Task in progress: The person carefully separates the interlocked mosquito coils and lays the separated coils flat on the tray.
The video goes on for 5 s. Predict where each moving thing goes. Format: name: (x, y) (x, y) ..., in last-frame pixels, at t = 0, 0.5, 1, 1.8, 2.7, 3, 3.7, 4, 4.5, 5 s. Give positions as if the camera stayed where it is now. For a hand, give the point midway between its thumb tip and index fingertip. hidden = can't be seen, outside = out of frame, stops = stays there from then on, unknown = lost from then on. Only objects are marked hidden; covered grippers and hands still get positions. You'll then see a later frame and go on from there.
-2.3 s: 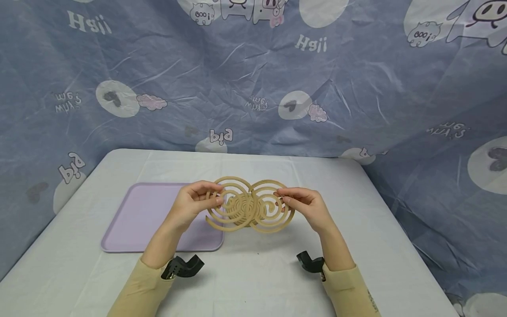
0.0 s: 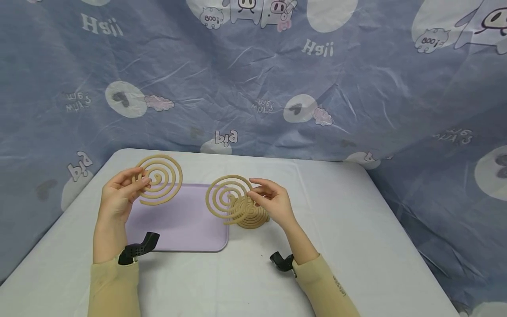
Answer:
tan spiral mosquito coil: (158, 179) (154, 190) (154, 196) (156, 199) stops
tan spiral mosquito coil: (230, 197) (214, 191) (204, 195) (202, 199) stops
left hand: (149, 175) (147, 186) (148, 191) (152, 195) (149, 189) (164, 182) (234, 201) (236, 206) stops
right hand: (256, 188) (236, 187) (224, 192) (222, 195) (220, 198) (231, 198) (269, 199) (273, 198) (272, 204) (271, 208)

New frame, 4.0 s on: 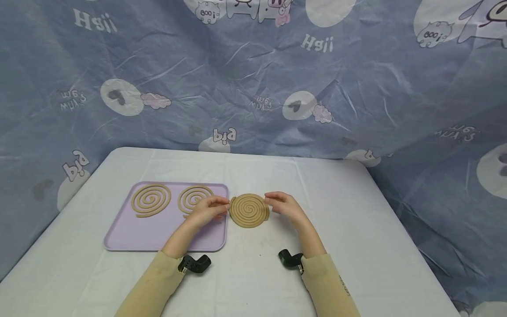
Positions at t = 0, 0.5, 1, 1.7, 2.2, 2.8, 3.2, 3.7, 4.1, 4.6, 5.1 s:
tan spiral mosquito coil: (249, 210) (247, 211) (247, 214) (248, 205) (249, 198) (245, 196) (243, 198) (246, 198) stops
tan spiral mosquito coil: (250, 210) (249, 211) (249, 214) (249, 205) (250, 198) (246, 197) (245, 198) (247, 199) stops
left hand: (234, 205) (235, 207) (237, 208) (236, 202) (235, 195) (239, 193) (247, 197) (249, 197) stops
right hand: (271, 198) (270, 203) (269, 207) (270, 198) (274, 188) (268, 188) (261, 192) (254, 194) (254, 191) (254, 195) (255, 195)

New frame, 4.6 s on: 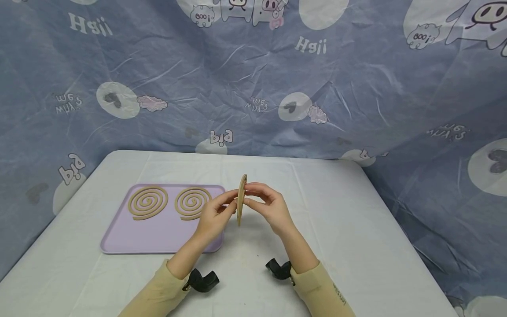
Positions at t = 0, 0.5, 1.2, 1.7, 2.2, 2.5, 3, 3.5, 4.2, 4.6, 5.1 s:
tan spiral mosquito coil: (242, 200) (243, 199) (244, 202) (245, 204) (245, 207) (241, 208) (240, 210) (235, 208) (243, 207) (242, 208) (239, 210)
tan spiral mosquito coil: (242, 200) (244, 199) (245, 202) (245, 204) (247, 206) (251, 203) (252, 204) (256, 201) (246, 204) (245, 207) (251, 204)
right hand: (250, 195) (251, 195) (252, 198) (251, 200) (254, 203) (257, 201) (257, 203) (260, 202) (252, 202) (250, 201) (257, 195)

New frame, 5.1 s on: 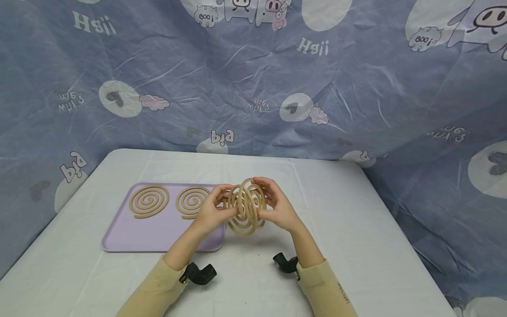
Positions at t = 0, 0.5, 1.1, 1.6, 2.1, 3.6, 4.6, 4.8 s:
tan spiral mosquito coil: (241, 210) (232, 209) (228, 217) (228, 207) (230, 197) (231, 213) (227, 190) (228, 190)
tan spiral mosquito coil: (253, 203) (260, 202) (259, 215) (257, 207) (258, 194) (266, 213) (269, 192) (268, 193)
left hand: (243, 198) (230, 194) (228, 204) (226, 193) (225, 186) (232, 201) (222, 184) (223, 184)
right hand: (259, 195) (272, 191) (273, 202) (272, 195) (275, 186) (278, 202) (285, 190) (285, 189)

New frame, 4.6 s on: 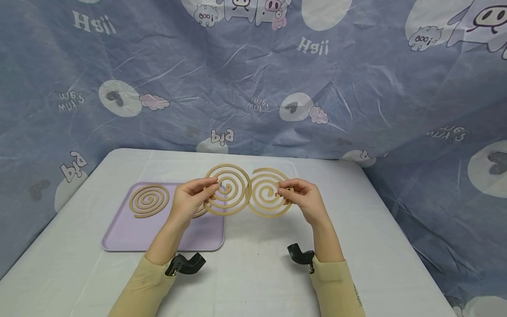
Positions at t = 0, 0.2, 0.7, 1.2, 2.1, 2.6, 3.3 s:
tan spiral mosquito coil: (227, 189) (228, 189) (217, 187) (202, 183) (177, 186) (145, 212) (143, 226)
tan spiral mosquito coil: (269, 192) (268, 193) (260, 194) (257, 193) (226, 206) (204, 218) (198, 231)
left hand: (222, 184) (223, 184) (213, 181) (195, 177) (170, 181) (146, 203) (146, 218)
right hand: (285, 190) (285, 189) (284, 192) (280, 194) (250, 197) (227, 205) (219, 217)

